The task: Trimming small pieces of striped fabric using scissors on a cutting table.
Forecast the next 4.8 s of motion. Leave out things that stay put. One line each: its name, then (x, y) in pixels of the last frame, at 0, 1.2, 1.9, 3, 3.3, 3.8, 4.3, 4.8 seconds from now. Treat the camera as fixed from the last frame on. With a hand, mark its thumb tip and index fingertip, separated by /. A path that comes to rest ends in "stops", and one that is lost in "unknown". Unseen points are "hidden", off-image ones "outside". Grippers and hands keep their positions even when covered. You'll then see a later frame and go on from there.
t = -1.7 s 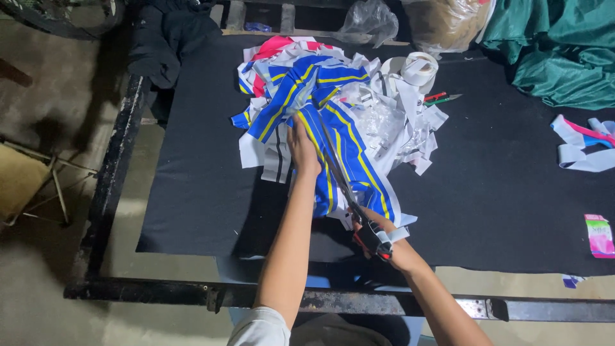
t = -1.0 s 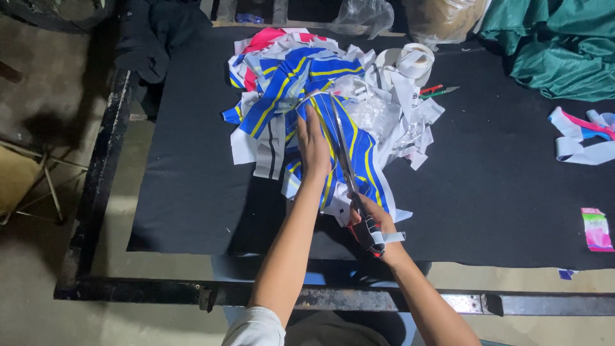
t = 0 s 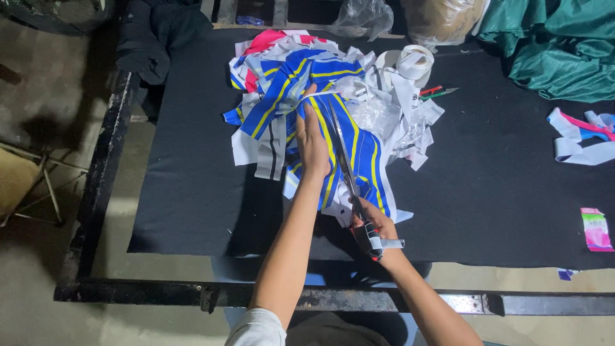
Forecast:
large tailor scissors: (352, 190) (361, 189) (370, 191) (375, 191) (378, 188) stops
wide blue fabric piece with yellow stripes: (350, 152) (371, 152) (377, 149) (383, 150) (387, 155) (399, 156) (405, 157) (410, 159)
left hand: (307, 97)/(301, 91) (331, 95)/(327, 83) (350, 109)/(345, 82) (358, 116)/(363, 103) (369, 119)/(380, 134) (378, 124)/(388, 143) (376, 121)/(389, 135) (378, 122)/(393, 135)
right hand: (351, 224)/(350, 199) (360, 220)/(361, 196) (361, 224)/(363, 195) (362, 222)/(367, 197) (367, 228)/(369, 196) (375, 223)/(377, 192) stops

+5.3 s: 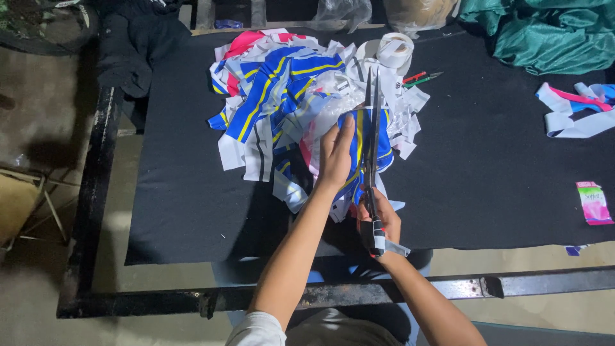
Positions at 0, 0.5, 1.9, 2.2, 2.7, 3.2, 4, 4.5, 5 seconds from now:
large tailor scissors: (370, 179) (370, 179) (404, 163) (404, 168) (409, 193) stops
wide blue fabric piece with yellow stripes: (375, 151) (376, 151) (361, 199) stops
narrow blue strip with yellow stripe: hidden hidden (316, 163) (332, 163) (352, 147) (377, 146) (366, 148) (362, 143) (368, 129)
left hand: (351, 117)/(370, 130) (348, 120)/(365, 130) (331, 122)/(343, 123) (354, 136)/(359, 139) (342, 118)/(358, 129) (372, 154)/(361, 174) (328, 126)/(338, 130) (363, 162)/(351, 110) (367, 153)/(362, 142)
right hand: (361, 213)/(365, 185) (360, 209)/(364, 186) (398, 190)/(415, 168) (335, 171)/(334, 139) (370, 110)/(359, 128) (425, 103)/(416, 110) (375, 141)/(384, 94) (390, 146)/(385, 100) (390, 136)/(396, 88)

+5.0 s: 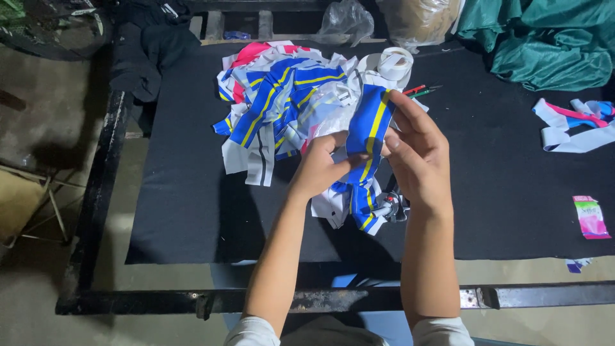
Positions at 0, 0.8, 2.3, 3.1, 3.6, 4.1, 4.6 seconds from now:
wide blue fabric piece with yellow stripes: (363, 200) (363, 200) (363, 200) (353, 179) (344, 175) (342, 175) (345, 183)
narrow blue strip with yellow stripe: (368, 135) (390, 132) (378, 143) (361, 42) (322, 69) (283, 96) (288, 89)
left hand: (366, 157)/(362, 147) (352, 160)/(340, 167) (349, 151)/(345, 154) (341, 169)/(336, 153) (342, 167)/(334, 157) (332, 167)/(332, 154) (339, 169)/(336, 153)
right hand: (388, 141)/(394, 96) (421, 120)/(437, 88) (457, 111)/(442, 123) outside (348, 1)/outside (276, 68)/(278, 54) (393, 170)/(395, 162)

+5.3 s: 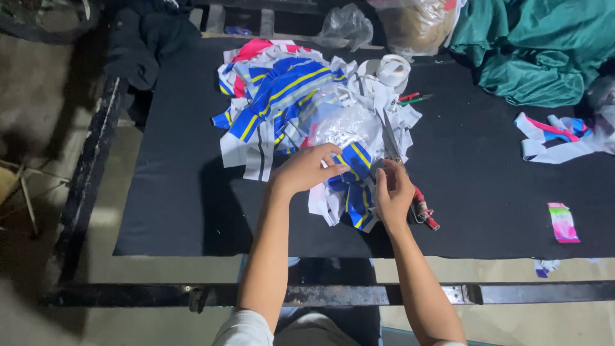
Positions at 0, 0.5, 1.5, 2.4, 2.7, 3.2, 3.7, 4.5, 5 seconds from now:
wide blue fabric piece with yellow stripes: (357, 181) (357, 182) (363, 190) (360, 188) (358, 190) (357, 193) (378, 193) (365, 202) (365, 202)
left hand: (343, 167)/(339, 154) (341, 165)/(338, 157) (353, 168)/(348, 164) (349, 165)/(348, 152) (351, 165)/(348, 159) (354, 167)/(354, 163) (369, 206)/(354, 202) (368, 195)/(357, 191) (371, 194)/(361, 186)
right hand: (380, 168)/(383, 159) (405, 164)/(412, 156) (370, 181)/(373, 178) (375, 178)/(386, 162) (376, 176)/(385, 161) (357, 192)/(374, 159) (402, 170)/(394, 175) (320, 104)/(319, 100) (325, 60)/(330, 38)

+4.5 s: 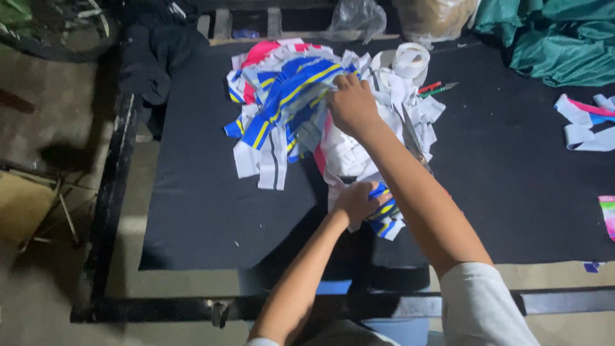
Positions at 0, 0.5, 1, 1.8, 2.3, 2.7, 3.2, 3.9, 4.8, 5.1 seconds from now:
wide blue fabric piece with yellow stripes: (384, 207) (384, 206) (398, 191) (382, 206) (384, 214) (384, 209) (382, 209) (370, 187) (398, 189) (403, 180)
narrow blue strip with yellow stripe: hidden (321, 102) (320, 105) (317, 87) (317, 89) (296, 110) (262, 82) (297, 134) stops
left hand: (388, 199)/(376, 195) (391, 199)/(380, 190) (388, 200)/(376, 194) (388, 196)/(378, 196) (387, 196)/(373, 194) (385, 194)/(374, 195) (387, 192)/(379, 190) (374, 167)/(370, 155) (369, 189)/(370, 183) (379, 215)/(380, 208)
right hand: (331, 106)/(330, 102) (333, 60)/(337, 36) (294, 145)/(289, 133) (309, 21)/(301, 37) (311, 132)/(314, 115) (306, 88)/(306, 89) (266, 8)/(268, 13) (394, 154)/(399, 151) (417, 179)/(416, 174) (401, 184)/(414, 152)

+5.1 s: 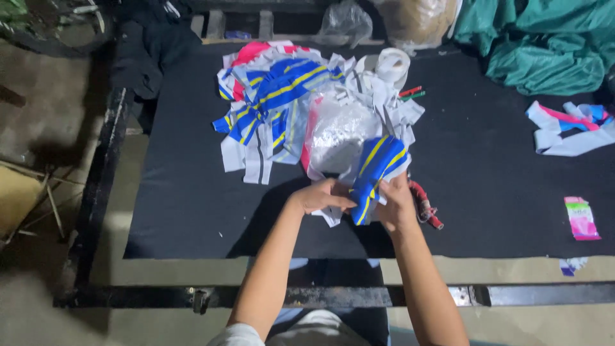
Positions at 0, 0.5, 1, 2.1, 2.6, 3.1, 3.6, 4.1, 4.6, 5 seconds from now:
wide blue fabric piece with yellow stripes: (379, 175) (351, 171) (339, 183) (355, 189) (359, 121) outside (333, 115) (346, 116) (336, 116) (315, 104)
left hand: (356, 208)/(358, 201) (340, 163)/(337, 167) (342, 170)/(340, 164) (349, 180)/(351, 178) (351, 93)/(340, 105) outside (323, 153)/(308, 128) (320, 147)/(311, 137) (338, 153)/(334, 151) (276, 143)/(279, 138)
right hand: (376, 178)/(390, 148) (345, 189)/(355, 173) (332, 193)/(335, 185) (356, 181)/(359, 160) (375, 87)/(373, 76) outside (344, 160)/(357, 139) (362, 161)/(378, 143) (350, 173)/(354, 152) (328, 210)/(317, 193)

